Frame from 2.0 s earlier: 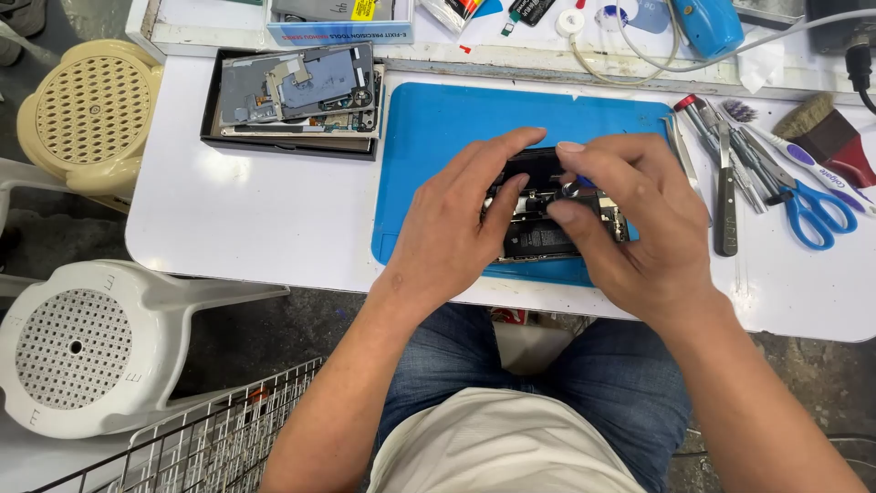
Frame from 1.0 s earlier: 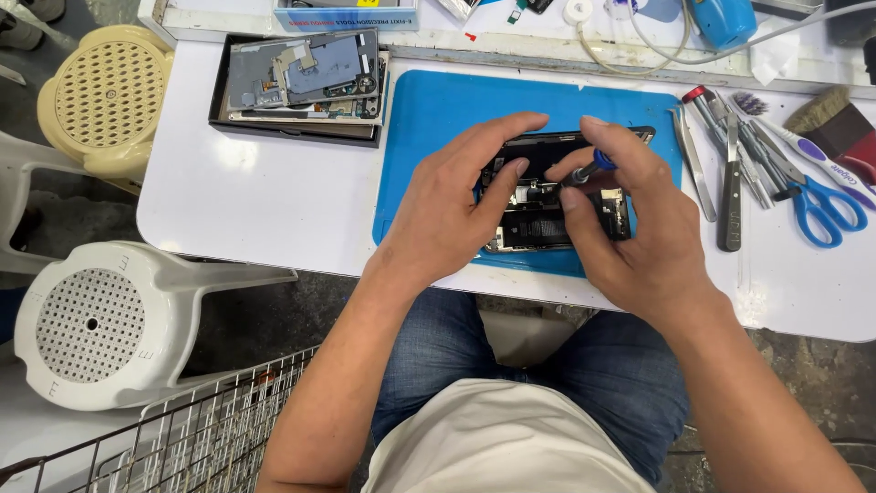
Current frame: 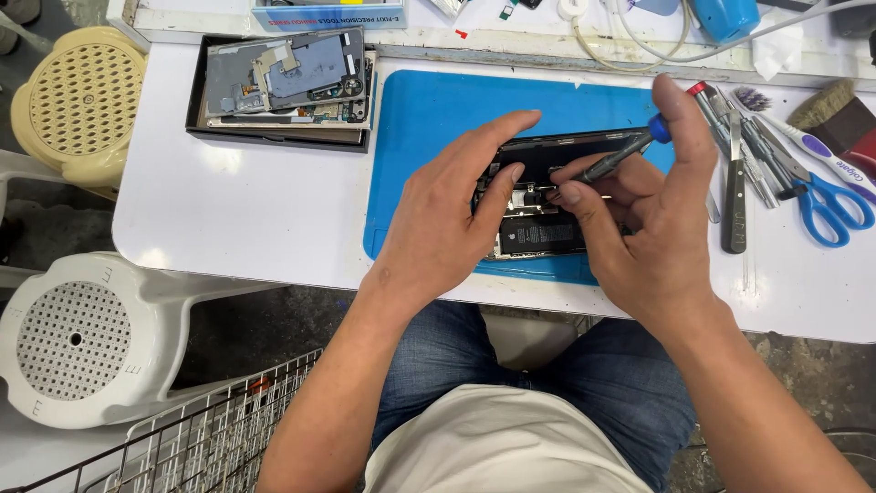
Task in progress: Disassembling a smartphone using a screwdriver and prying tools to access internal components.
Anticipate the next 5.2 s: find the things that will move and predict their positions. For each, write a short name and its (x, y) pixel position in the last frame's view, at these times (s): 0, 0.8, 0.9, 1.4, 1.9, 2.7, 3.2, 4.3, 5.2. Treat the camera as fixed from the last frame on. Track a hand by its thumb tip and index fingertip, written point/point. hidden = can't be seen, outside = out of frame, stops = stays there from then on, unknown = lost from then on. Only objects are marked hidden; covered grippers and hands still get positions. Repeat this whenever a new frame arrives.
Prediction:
opened black smartphone: (550, 203) (547, 207) (544, 207) (541, 208) (545, 206) (541, 208) (537, 208) (532, 209) (553, 207)
blue-capped screwdriver: (612, 160) (582, 188) (579, 180) (571, 170) (617, 167) (584, 176) (590, 175) (540, 187) (530, 173)
left hand: (516, 172)/(535, 117) (518, 177)/(537, 124) (517, 176)/(534, 122) (514, 175)/(534, 121) (517, 175)/(535, 122) (516, 173)/(534, 120) (514, 174)/(532, 122) (483, 150)/(517, 138) (496, 136)/(520, 118)
right hand: (571, 190)/(657, 94) (560, 195)/(587, 150) (561, 185)/(576, 148) (558, 178)/(557, 135) (577, 191)/(675, 101) (552, 204)/(621, 119) (557, 202)/(630, 120) (538, 197)/(523, 161) (546, 187)/(536, 133)

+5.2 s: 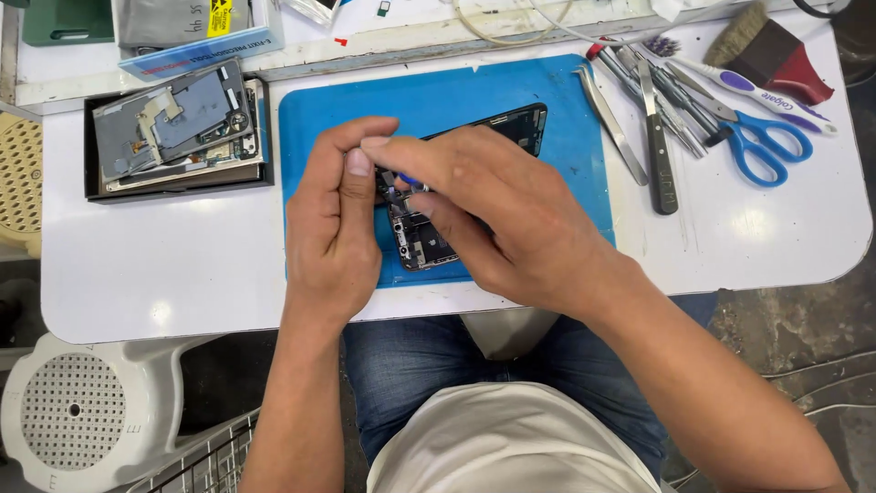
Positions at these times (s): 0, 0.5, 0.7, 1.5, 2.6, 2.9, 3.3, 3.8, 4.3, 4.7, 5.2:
opened black smartphone: (445, 212) (438, 203) (423, 210) (424, 233) (419, 227) (438, 224) (441, 219) (466, 222) stops
blue-capped screwdriver: (407, 185) (436, 175) (462, 158) (286, 4) (563, 121) (630, 115) (618, 116) stops
left hand: (358, 155)/(391, 127) (348, 160)/(382, 122) (347, 163)/(384, 121) (403, 224)/(409, 199) (380, 209)/(402, 174) (385, 199)/(413, 166) (387, 201)/(416, 170) (404, 206)/(428, 175) stops
right hand: (417, 199)/(378, 150) (431, 213)/(429, 114) (441, 191)/(479, 78) (274, 45)/(275, 37) (570, 164)/(563, 103) (641, 144)/(648, 99) (643, 63)/(648, 65) outside outside outside outside

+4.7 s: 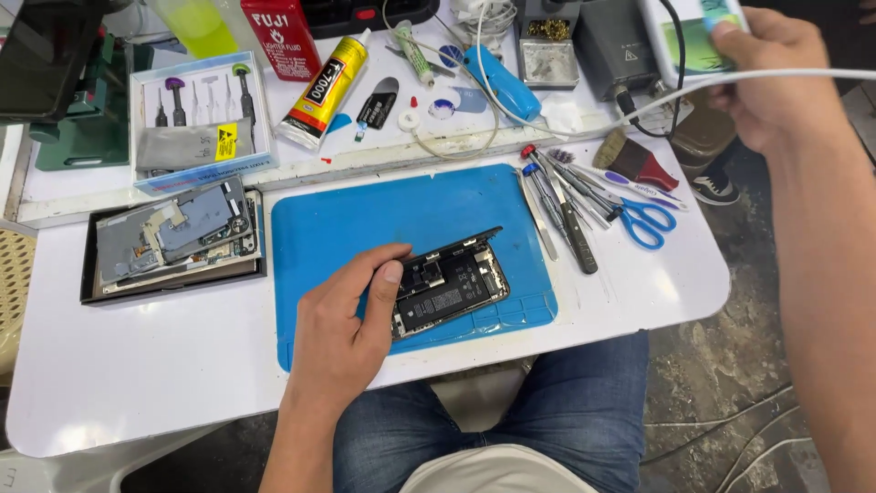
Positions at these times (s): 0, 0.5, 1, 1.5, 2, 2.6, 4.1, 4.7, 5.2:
opened black smartphone: (441, 285) (443, 283) (442, 285) (443, 283) (441, 283) (425, 275) (409, 282) (417, 280) (408, 280)
red-capped screwdriver: (549, 181) (549, 181) (549, 181) (549, 181) (543, 173) (574, 190) (427, 260) (423, 268) (419, 274)
white and green box: (695, 30) (634, 47) stops
left hand: (394, 274)/(410, 251) (395, 274)/(411, 251) (395, 273)/(411, 250) (395, 272)/(411, 251) (394, 273)/(410, 252) (375, 254)/(392, 226) (366, 249)/(388, 229) (375, 251)/(395, 230) (376, 251)/(394, 230)
right hand: (714, 30)/(703, 23) (708, 10)/(702, 34) (588, 179)/(597, 180) (583, 181)/(584, 174) (545, 164)/(556, 183) (543, 216)/(600, 119) (415, 276)/(385, 243) (411, 278)/(379, 255) (418, 288)/(397, 249)

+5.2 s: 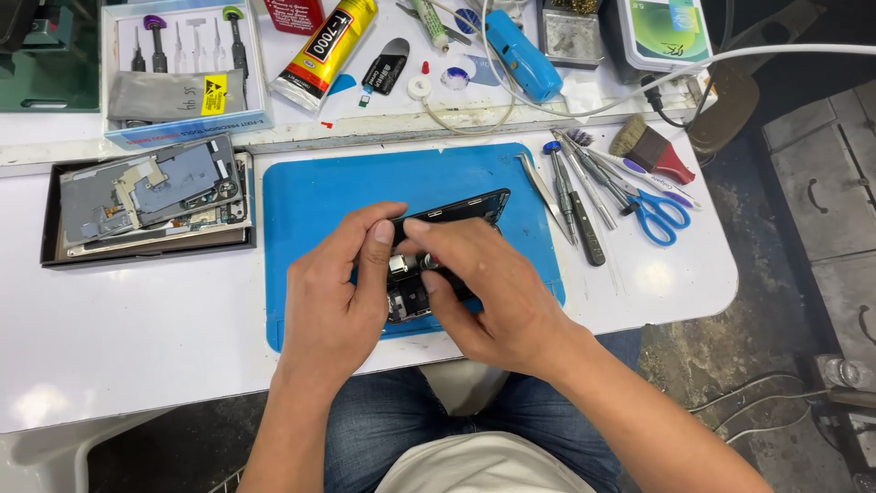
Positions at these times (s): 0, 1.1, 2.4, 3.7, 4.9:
red-capped screwdriver: (427, 260) (465, 228) (443, 250) (416, 286) (403, 314)
left hand: (386, 233)/(403, 211) (375, 236)/(397, 209) (375, 233)/(397, 209) (362, 229)/(391, 218) (371, 240)/(395, 225)
right hand: (431, 276)/(414, 233) (440, 253)/(494, 165) (432, 270)/(458, 199) (442, 278)/(442, 272) (416, 272)/(408, 263)

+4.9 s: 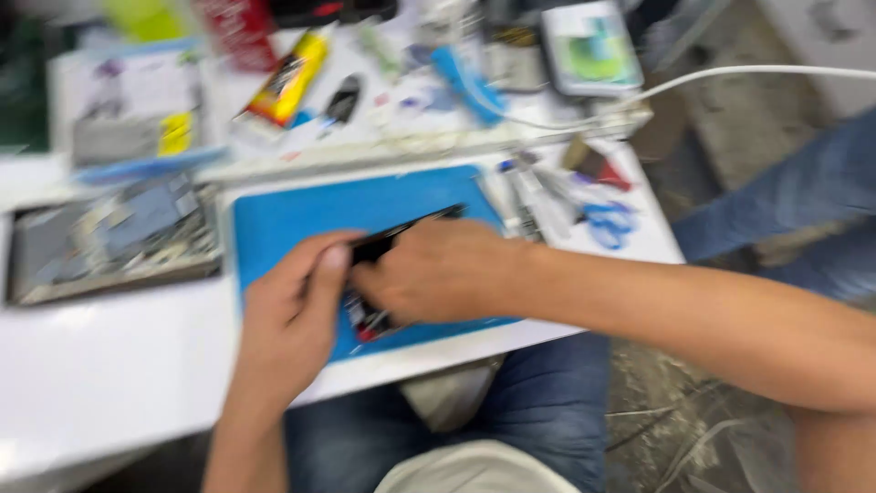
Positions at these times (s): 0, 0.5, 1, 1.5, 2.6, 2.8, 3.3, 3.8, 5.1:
opened black smartphone: (390, 267) (361, 278) (381, 293) (377, 295) (375, 299) (376, 301) (386, 283) (403, 278) (400, 274)
blue-capped screwdriver: (521, 199) (521, 199) (521, 199) (521, 199) (521, 199) (521, 199) (521, 199) (521, 199) (522, 242)
red-capped screwdriver: (376, 326) (416, 295) (299, 190) (295, 182) (289, 192) (283, 192) (591, 220) (541, 180) (528, 189)
left hand: (339, 254)/(362, 239) (314, 254)/(348, 239) (369, 310)/(366, 278) (363, 309)/(363, 275) (360, 308)/(362, 271) (358, 309)/(363, 270) (354, 266)/(364, 233) (386, 246)/(352, 266) (383, 243)/(338, 263)
right hand: (387, 284)/(379, 276) (420, 303)/(413, 279) (290, 207)/(295, 191) (282, 198)/(280, 188) (283, 201)/(267, 192) (272, 201)/(248, 193) (572, 234)/(541, 236) (538, 200)/(546, 181) (518, 264)/(511, 252)

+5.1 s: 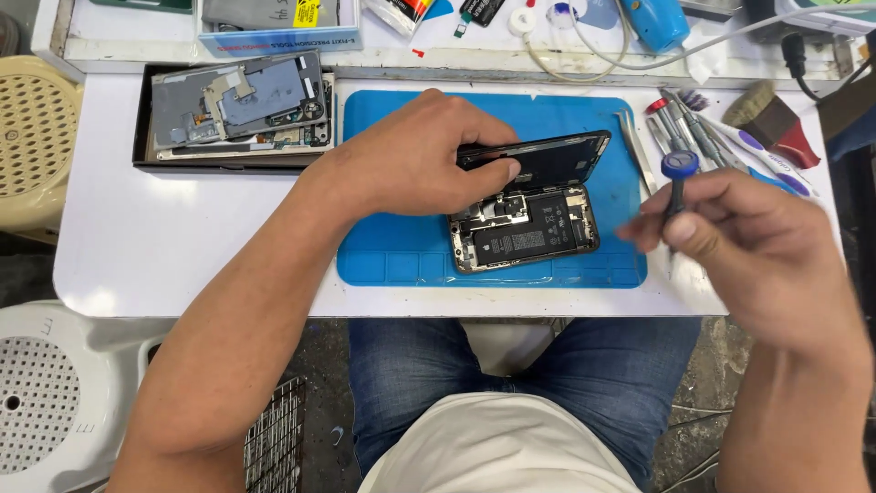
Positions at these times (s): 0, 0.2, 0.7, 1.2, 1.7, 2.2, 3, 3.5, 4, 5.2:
opened black smartphone: (527, 205) (529, 204) (525, 206) (526, 205) (536, 211) (545, 207) (551, 218) (548, 224) (538, 223) (528, 211)
blue-capped screwdriver: (675, 199) (638, 194) (582, 179) (577, 183) (573, 183) (574, 185) (568, 183) (565, 193) (574, 181) (572, 177)
left hand: (514, 168)/(462, 179) (516, 168)/(467, 180) (516, 166)/(468, 173) (519, 167)/(474, 179) (512, 210)/(522, 178) (473, 203)/(474, 224) (477, 204)/(479, 249) (484, 207)/(481, 249) (484, 209)/(481, 224) (466, 218)/(480, 207)
right hand: (667, 223)/(659, 207) (602, 207)/(621, 181) (549, 194)/(631, 112) (543, 200)/(615, 124) (551, 197)/(591, 134) (558, 198)/(580, 139) (556, 193)/(571, 143) (565, 197)/(566, 152) (571, 189)/(568, 143) (573, 190)/(569, 135)

